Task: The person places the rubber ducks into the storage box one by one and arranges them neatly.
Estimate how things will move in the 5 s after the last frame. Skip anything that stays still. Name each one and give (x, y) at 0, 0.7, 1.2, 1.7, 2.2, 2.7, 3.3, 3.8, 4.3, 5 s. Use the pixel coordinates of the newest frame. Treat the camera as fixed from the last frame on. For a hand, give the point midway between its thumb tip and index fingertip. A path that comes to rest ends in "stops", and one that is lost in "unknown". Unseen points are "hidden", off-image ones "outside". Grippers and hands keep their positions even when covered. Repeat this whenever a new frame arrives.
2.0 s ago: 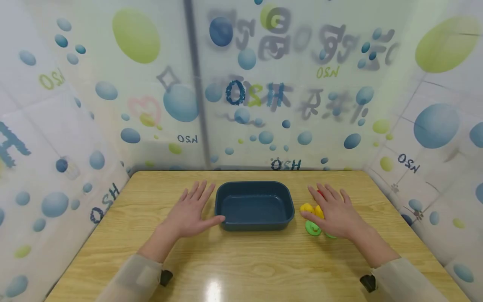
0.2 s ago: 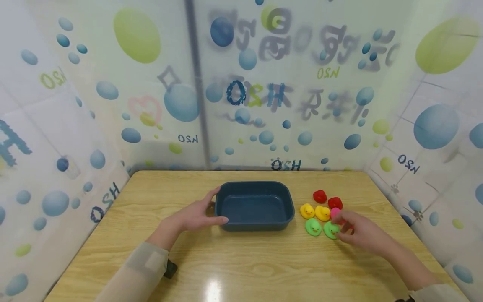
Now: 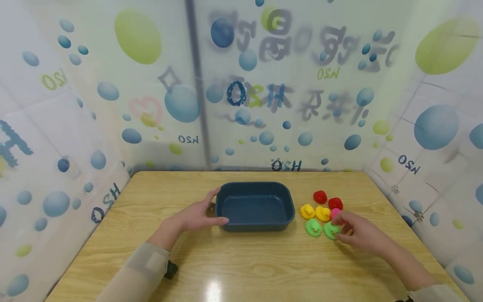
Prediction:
green rubber duck: (331, 231) (332, 228) (317, 211) (285, 199) (258, 198) (241, 201) (231, 202) stops
right hand: (329, 233) (327, 229) (313, 213) (283, 200) (253, 198) (235, 200) (228, 202) stops

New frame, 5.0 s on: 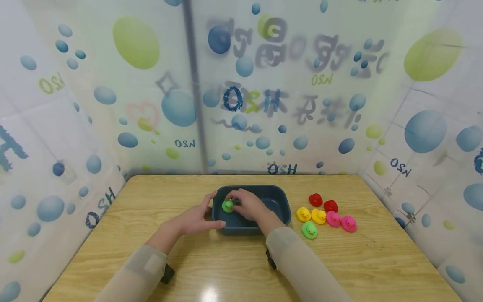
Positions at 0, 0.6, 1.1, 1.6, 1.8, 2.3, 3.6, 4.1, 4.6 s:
right hand: (225, 205) (225, 205) (230, 203) (256, 206) (271, 209) (301, 223) (307, 235) (307, 235) (306, 230)

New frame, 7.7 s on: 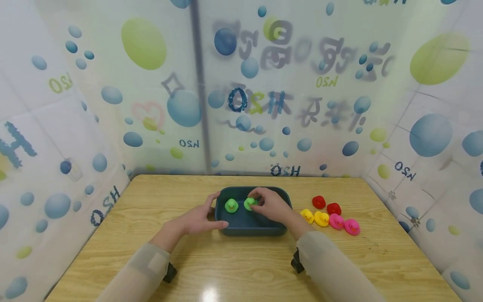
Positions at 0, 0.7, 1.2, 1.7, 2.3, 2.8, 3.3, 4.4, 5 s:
right hand: (245, 203) (241, 205) (242, 205) (242, 204) (241, 205) (241, 204) (248, 200) (320, 214) (349, 225)

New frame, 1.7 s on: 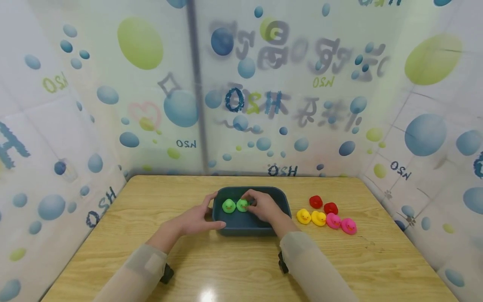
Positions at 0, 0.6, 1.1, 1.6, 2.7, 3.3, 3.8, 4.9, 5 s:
right hand: (240, 205) (238, 205) (238, 204) (246, 200) (317, 214) (346, 225) (347, 228) (344, 224) (341, 222)

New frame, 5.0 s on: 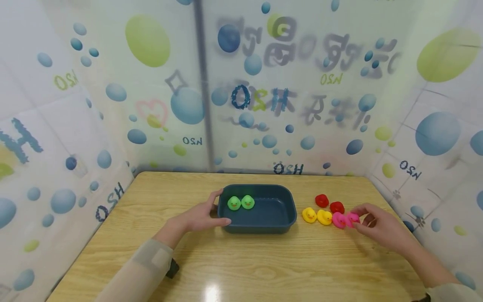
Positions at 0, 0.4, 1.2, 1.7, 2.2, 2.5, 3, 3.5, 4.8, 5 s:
pink rubber duck: (352, 219) (328, 209) (284, 195) (267, 194) (263, 199) stops
right hand: (347, 221) (326, 211) (280, 196) (263, 194) (259, 198) stops

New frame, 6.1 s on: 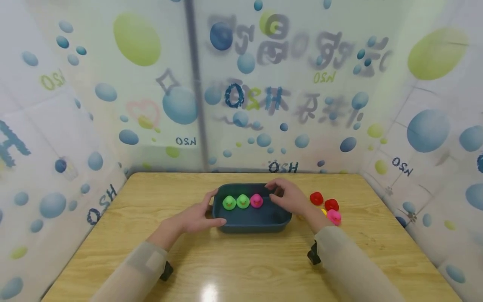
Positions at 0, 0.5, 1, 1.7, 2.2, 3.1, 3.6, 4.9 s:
pink rubber duck: (334, 217) (334, 217) (334, 217) (335, 219) (337, 224) (326, 217) (300, 204) (270, 200)
right hand: (264, 193) (296, 201) (323, 211) (334, 222) (335, 228) (324, 220) (298, 206) (266, 199)

